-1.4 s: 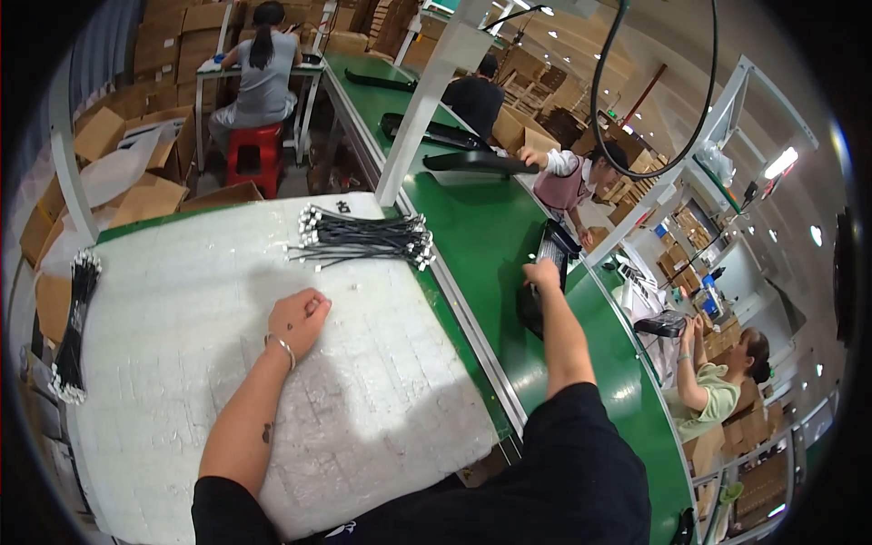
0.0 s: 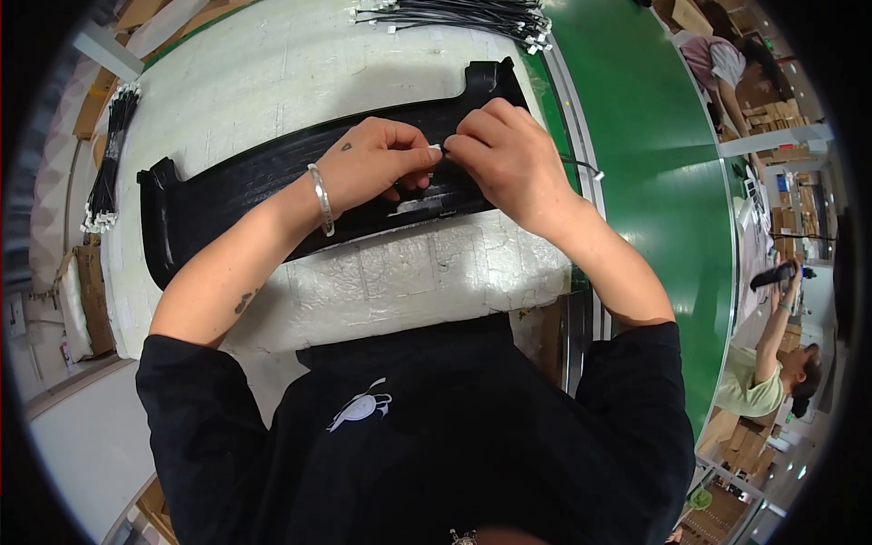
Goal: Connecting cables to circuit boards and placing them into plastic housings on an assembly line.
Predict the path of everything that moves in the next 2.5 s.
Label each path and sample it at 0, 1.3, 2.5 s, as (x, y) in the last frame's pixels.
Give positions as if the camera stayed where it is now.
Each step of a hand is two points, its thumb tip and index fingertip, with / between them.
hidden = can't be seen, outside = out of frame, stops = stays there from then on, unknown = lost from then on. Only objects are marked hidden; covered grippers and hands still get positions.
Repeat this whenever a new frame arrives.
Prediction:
black plastic housing with circuit board: (334, 174) (343, 184) (689, 127)
black cable with white connectors: (525, 154) (540, 150) (723, 253)
left hand: (439, 148)/(428, 173) (366, 186)/(379, 116) (404, 64)/(391, 35)
right hand: (470, 157)/(468, 152) (443, 226)/(449, 197) (425, 29)/(420, 21)

